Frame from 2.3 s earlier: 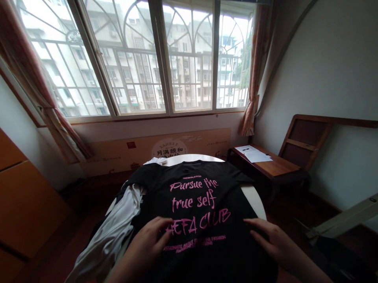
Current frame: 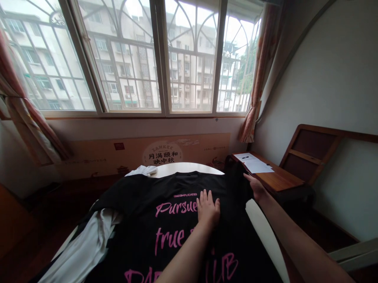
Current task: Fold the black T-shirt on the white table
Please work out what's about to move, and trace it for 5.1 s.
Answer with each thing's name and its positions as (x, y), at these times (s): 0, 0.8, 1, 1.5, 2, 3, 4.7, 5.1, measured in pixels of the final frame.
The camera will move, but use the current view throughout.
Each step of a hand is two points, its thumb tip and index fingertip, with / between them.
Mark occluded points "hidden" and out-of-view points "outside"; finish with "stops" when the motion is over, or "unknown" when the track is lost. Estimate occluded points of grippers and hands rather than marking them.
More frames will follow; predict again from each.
black T-shirt with pink lettering: (183, 245) (182, 247) (182, 246) (182, 243) (182, 245) (183, 253) (173, 248) (176, 245)
left hand: (218, 200)/(210, 192) (233, 219)/(237, 211) (232, 215)/(235, 214) (235, 219)/(233, 213) (227, 208)/(227, 210) (105, 187)/(100, 190) (143, 217)/(151, 203) (136, 228)/(146, 207)
right hand: (241, 175)/(235, 172) (235, 188)/(233, 183) (233, 200)/(229, 190) (214, 185)/(212, 177) (211, 184)/(210, 177) (199, 225)/(194, 206) (171, 176)/(162, 177) (168, 177)/(169, 172)

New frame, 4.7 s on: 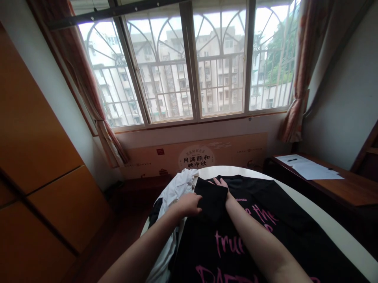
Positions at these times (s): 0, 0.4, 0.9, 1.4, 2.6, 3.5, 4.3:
black T-shirt with pink lettering: (236, 248) (236, 245) (233, 246) (241, 249) (245, 250) (245, 250) (246, 257)
left hand: (202, 212)/(205, 200) (195, 222)/(199, 203) (196, 219)/(197, 208) (207, 200)/(203, 192) (218, 191)/(210, 183) (214, 196)/(211, 195) (210, 211)/(205, 200)
right hand: (217, 175)/(207, 177) (212, 176)/(212, 172) (195, 183)/(192, 178) (205, 178)/(200, 172) (263, 197)/(260, 187) (262, 192)/(258, 188) (279, 201)/(271, 195)

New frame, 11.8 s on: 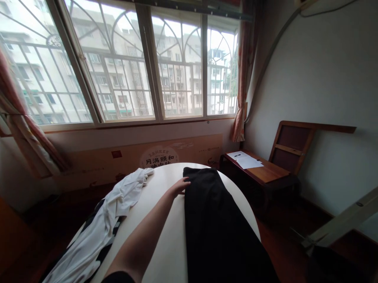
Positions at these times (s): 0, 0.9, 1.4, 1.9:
black T-shirt with pink lettering: (216, 224) (205, 212) (197, 212) (198, 219)
left hand: (190, 183)/(189, 178) (176, 167)/(173, 164) (173, 176)/(171, 170) outside

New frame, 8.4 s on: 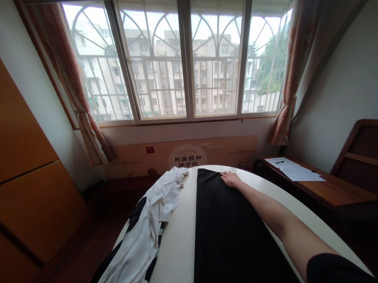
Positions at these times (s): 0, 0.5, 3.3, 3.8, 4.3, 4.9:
black T-shirt with pink lettering: (229, 226) (229, 226) (229, 226) (247, 264) hidden (244, 260)
right hand: (221, 177)/(220, 172) (280, 219)/(270, 202) unknown

